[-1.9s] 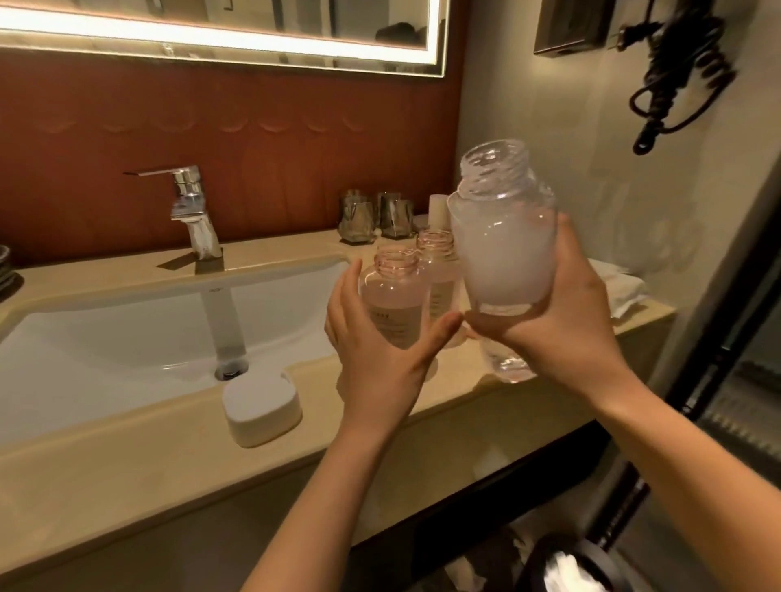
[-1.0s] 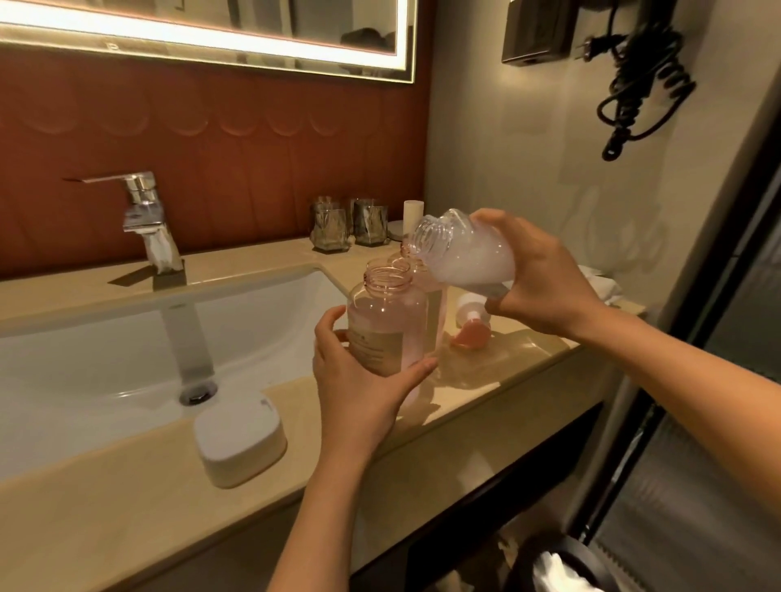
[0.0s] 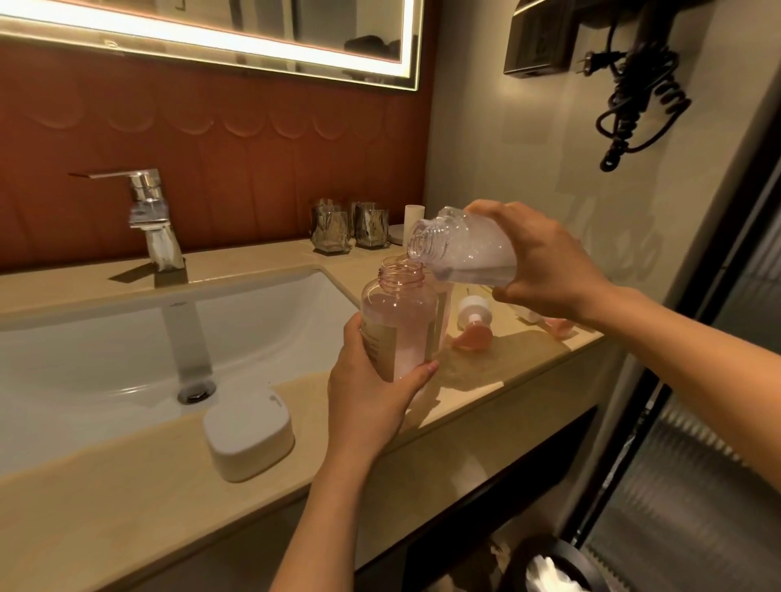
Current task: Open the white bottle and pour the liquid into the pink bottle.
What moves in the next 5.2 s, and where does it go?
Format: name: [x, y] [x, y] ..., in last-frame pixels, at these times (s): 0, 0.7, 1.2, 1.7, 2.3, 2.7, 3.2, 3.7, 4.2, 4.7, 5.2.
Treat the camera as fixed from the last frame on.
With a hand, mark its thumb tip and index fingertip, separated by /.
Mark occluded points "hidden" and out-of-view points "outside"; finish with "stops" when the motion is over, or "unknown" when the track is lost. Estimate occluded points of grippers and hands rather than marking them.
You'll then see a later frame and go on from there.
left hand: [442, 359]/[381, 302] [440, 360]/[381, 306] [439, 359]/[379, 302] [441, 361]/[382, 306] [409, 322]/[390, 307] [393, 325]/[391, 310] [396, 325]/[391, 309] [394, 322]/[392, 313] [394, 324]/[392, 313] [390, 324]/[391, 313] [386, 323]/[391, 310]
right hand: [486, 291]/[468, 208] [491, 281]/[465, 204] [491, 279]/[464, 202] [493, 278]/[464, 202] stops

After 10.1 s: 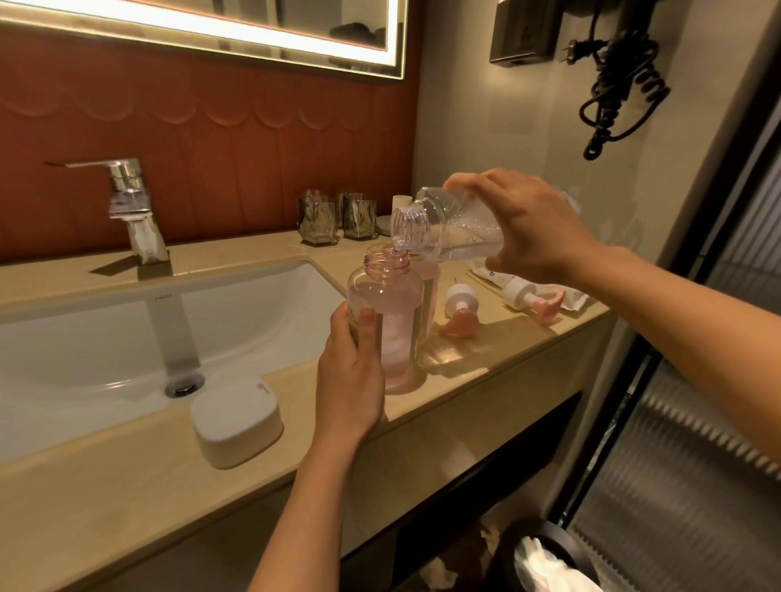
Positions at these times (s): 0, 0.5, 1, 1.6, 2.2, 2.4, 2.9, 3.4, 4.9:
large clear bottle: [481, 223] [481, 222] [480, 222] [481, 222] [481, 220] [481, 221] [481, 220] [481, 220] [481, 246]
right hand: [485, 257]/[448, 182] [486, 256]/[449, 182] [486, 256]/[449, 182] [485, 256]/[449, 182] [485, 257]/[449, 181] [486, 256]/[449, 181] [485, 256]/[448, 181] [486, 257]/[448, 182] [463, 280]/[481, 190]

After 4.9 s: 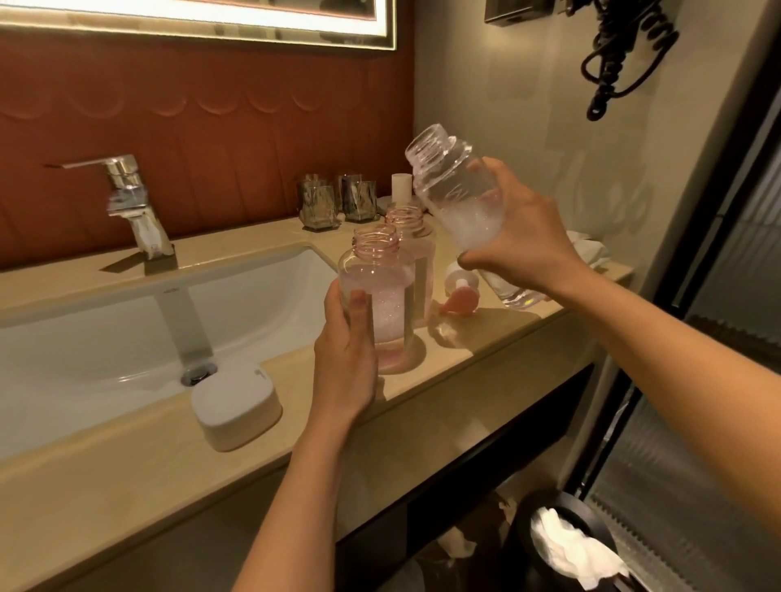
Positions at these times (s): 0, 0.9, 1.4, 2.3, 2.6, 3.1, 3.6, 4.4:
large clear bottle: [473, 220] [545, 267] [558, 263] [562, 279] [553, 277] [525, 275] [505, 233] [491, 227]
pink bottle: [378, 300] [382, 302] [448, 288] [461, 268] stops
pink bottle: [414, 262] [414, 262] [414, 262] [414, 262] [405, 261] [393, 292] [380, 304] [378, 305]
left hand: [359, 290]/[366, 268] [420, 314]/[360, 268] [494, 303]/[421, 268] [447, 268]/[368, 228] [434, 267]/[354, 228] [413, 309]/[367, 254] [429, 335]/[355, 258] [420, 345]/[368, 272]
right hand: [456, 256]/[470, 160] [500, 290]/[539, 207] [513, 292]/[557, 208] [522, 306]/[558, 220] [512, 310]/[550, 215] [487, 314]/[511, 209] [490, 282]/[492, 171] [490, 265]/[463, 179]

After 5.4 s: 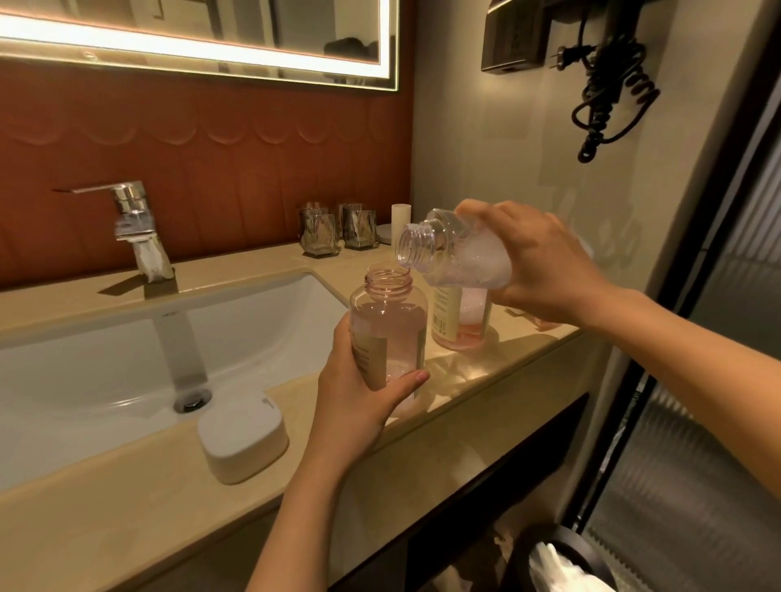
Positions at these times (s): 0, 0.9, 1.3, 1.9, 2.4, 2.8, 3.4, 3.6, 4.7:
large clear bottle: [488, 254] [493, 240] [492, 236] stops
left hand: [430, 374]/[374, 300] [429, 372]/[374, 298] [430, 375]/[376, 300] [399, 333]/[372, 290] [368, 328]/[384, 299] stops
right hand: [484, 290]/[457, 210] [492, 269]/[450, 195] [498, 265]/[449, 194] stops

